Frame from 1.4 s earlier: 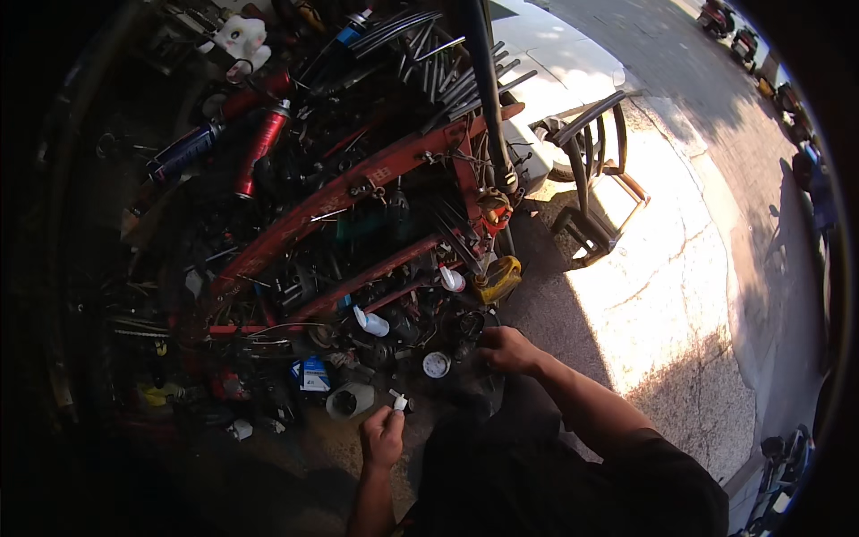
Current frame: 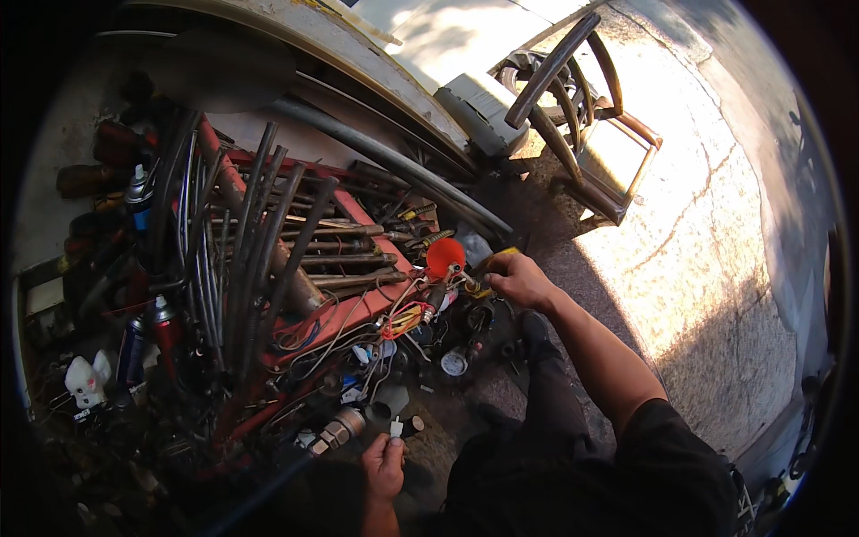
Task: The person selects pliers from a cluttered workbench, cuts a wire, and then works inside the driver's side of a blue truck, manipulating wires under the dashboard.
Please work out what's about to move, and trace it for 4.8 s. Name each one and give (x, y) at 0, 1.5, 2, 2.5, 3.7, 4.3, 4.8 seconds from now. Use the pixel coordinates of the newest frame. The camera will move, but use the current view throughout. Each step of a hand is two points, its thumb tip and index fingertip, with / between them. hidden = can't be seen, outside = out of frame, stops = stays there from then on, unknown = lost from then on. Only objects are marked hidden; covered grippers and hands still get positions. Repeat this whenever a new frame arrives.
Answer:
small black switch with wire lead: (396, 431) (378, 474) (380, 486) (386, 493) (294, 468) (339, 517) (308, 486)
left hand: (396, 439)/(402, 452) (381, 479)/(388, 479) (383, 492)/(390, 490) (387, 499)/(394, 498) (296, 468)/(300, 468) (340, 516)/(344, 516) (309, 487)/(311, 488)
right hand: (486, 278)/(488, 274) (417, 402)/(419, 394) (392, 434)/(393, 431) (395, 449)/(392, 446) (426, 427)/(434, 420) (355, 468)/(358, 463) (182, 440)/(180, 433)

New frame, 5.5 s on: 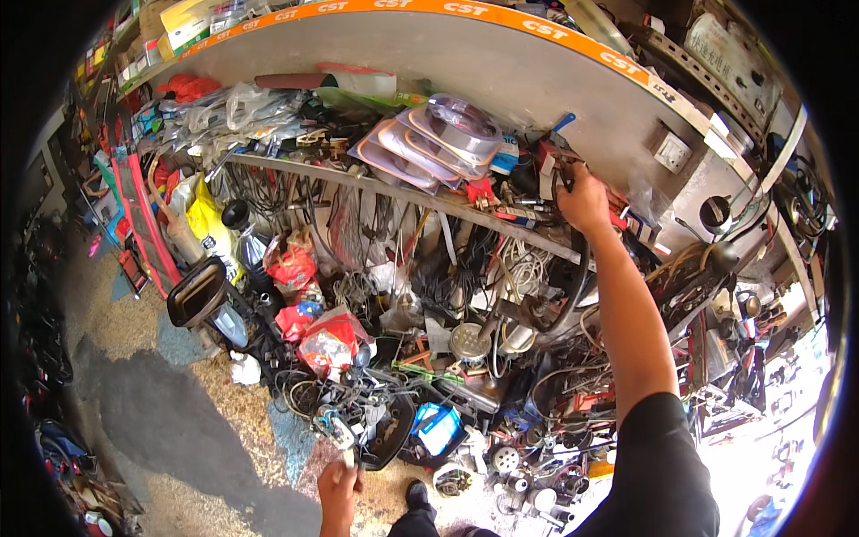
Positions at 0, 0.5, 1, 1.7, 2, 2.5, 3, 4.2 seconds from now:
small black switch with wire lead: (352, 470) (547, 447) outside outside outside hidden hidden hidden
dark metal scissors: (564, 179) (593, 492) outside outside outside hidden hidden hidden
left hand: (354, 466)/(352, 473) (546, 455)/(543, 455) outside outside outside unknown
right hand: (562, 187)/(570, 171) (589, 510)/(581, 473) outside outside outside unknown

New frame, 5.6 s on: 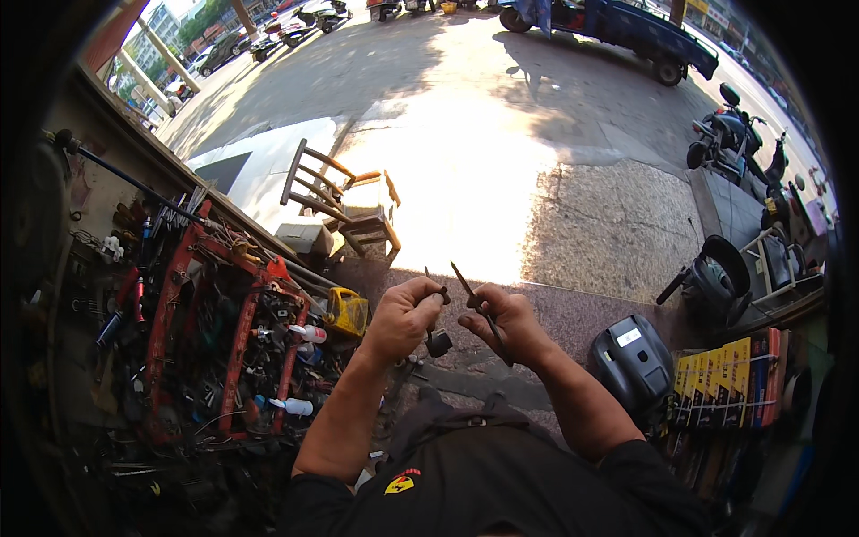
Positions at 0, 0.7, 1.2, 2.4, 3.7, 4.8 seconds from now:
small black switch with wire lead: (438, 333) (442, 297) (443, 293) (475, 325) (400, 235) (426, 200)
dark metal scissors: (482, 313) (481, 307) (476, 308) (494, 279) (433, 263) (445, 214)
left hand: (441, 296)/(448, 300) (442, 290)/(451, 291) (439, 304)/(442, 303) (476, 308)/(477, 313) (403, 236)/(401, 234) (428, 201)/(426, 203)
right hand: (460, 326)/(476, 307) (454, 329)/(464, 293) (449, 334)/(462, 291) (479, 294)/(482, 263) (415, 266)/(431, 262) (443, 223)/(455, 214)

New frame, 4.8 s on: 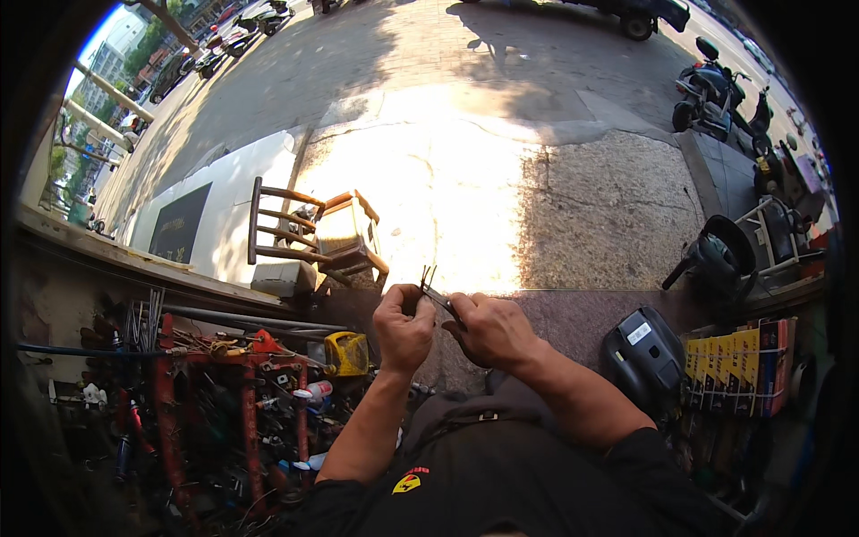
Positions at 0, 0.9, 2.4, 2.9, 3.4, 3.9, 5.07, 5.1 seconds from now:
small black switch with wire lead: (423, 295) (434, 220) (411, 80) (389, 48) (389, 34) (388, 22) outside outside
dark metal scissors: (450, 310) (455, 217) (427, 79) (402, 48) (400, 31) (404, 14) outside outside
left hand: (426, 297)/(424, 299) (436, 206)/(436, 211) (413, 69)/(412, 72) (392, 41)/(387, 44) (391, 28)/(383, 31) (382, 17)/(385, 18) outside outside
right hand: (449, 324)/(461, 309) (456, 232)/(466, 219) (422, 81)/(427, 82) (398, 49)/(404, 48) (396, 32)/(401, 30) (398, 13)/(404, 16) outside outside

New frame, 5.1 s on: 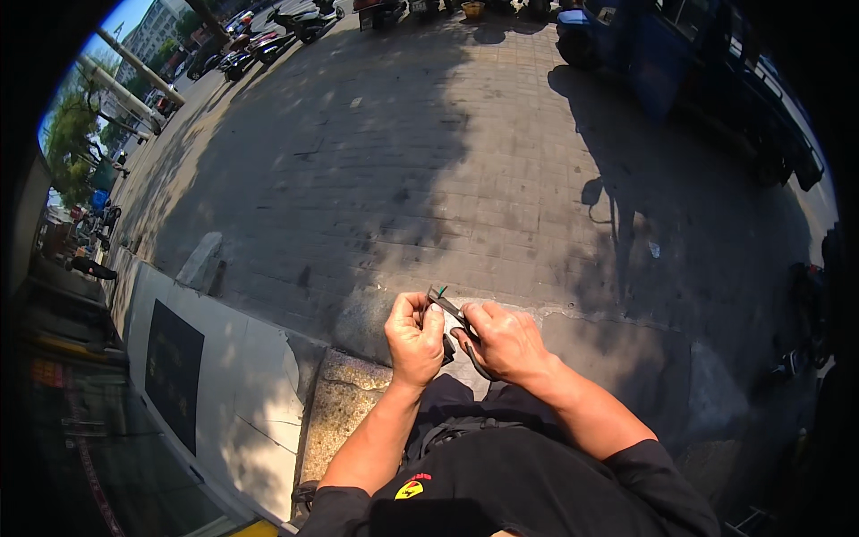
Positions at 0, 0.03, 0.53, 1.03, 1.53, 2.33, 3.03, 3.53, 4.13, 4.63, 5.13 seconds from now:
small black switch with wire lead: (444, 341) (445, 332) (445, 197) (449, 121) (462, 73) (477, 27) (480, 5) outside outside outside outside
dark metal scissors: (459, 320) (460, 311) (462, 187) (459, 114) (472, 71) (488, 27) (488, 5) outside outside outside outside
left hand: (435, 306)/(432, 306) (437, 293)/(434, 293) (441, 174)/(438, 174) (447, 107)/(445, 106) (462, 66)/(461, 65) (479, 23)/(478, 24) (484, 3)/(481, 4) outside outside outside outside
right hand: (459, 337)/(470, 321) (460, 325)/(471, 308) (455, 192)/(467, 183) (456, 117)/(464, 112) (470, 74)/(476, 70) (483, 26)/(488, 29) (485, 5)/(490, 6) outside outside outside outside

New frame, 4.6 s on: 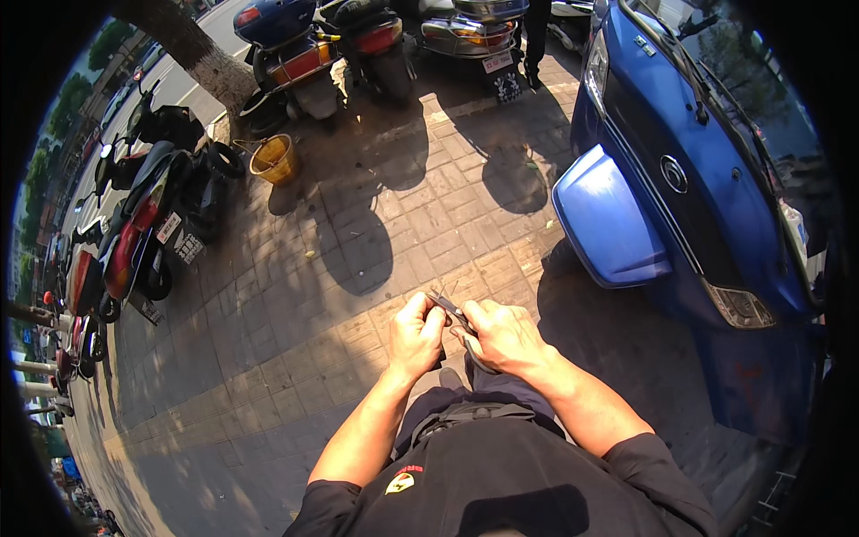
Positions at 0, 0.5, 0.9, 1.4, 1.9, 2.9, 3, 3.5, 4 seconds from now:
small black switch with wire lead: (438, 322) (420, 204) (429, 127) (447, 70) (499, 34) (540, 11) (542, 11) (552, 7) outside
dark metal scissors: (458, 318) (455, 191) (449, 117) (473, 66) (521, 33) (542, 14) (545, 14) (557, 11) (560, 4)
left hand: (438, 307)/(441, 313) (423, 176)/(422, 181) (435, 112)/(435, 117) (461, 60)/(458, 63) (509, 28)/(506, 30) (539, 11)/(539, 12) (542, 11)/(541, 12) (553, 7)/(550, 7) (560, 2)/(553, 1)
right hand: (459, 331)/(474, 317) (440, 195)/(450, 195) (447, 123)/(456, 115) (466, 65)/(475, 68) (511, 28)/(516, 34) (537, 15)/(546, 14) (541, 15)/(549, 15) (550, 7)/(555, 13) (555, 3)/(562, 5)

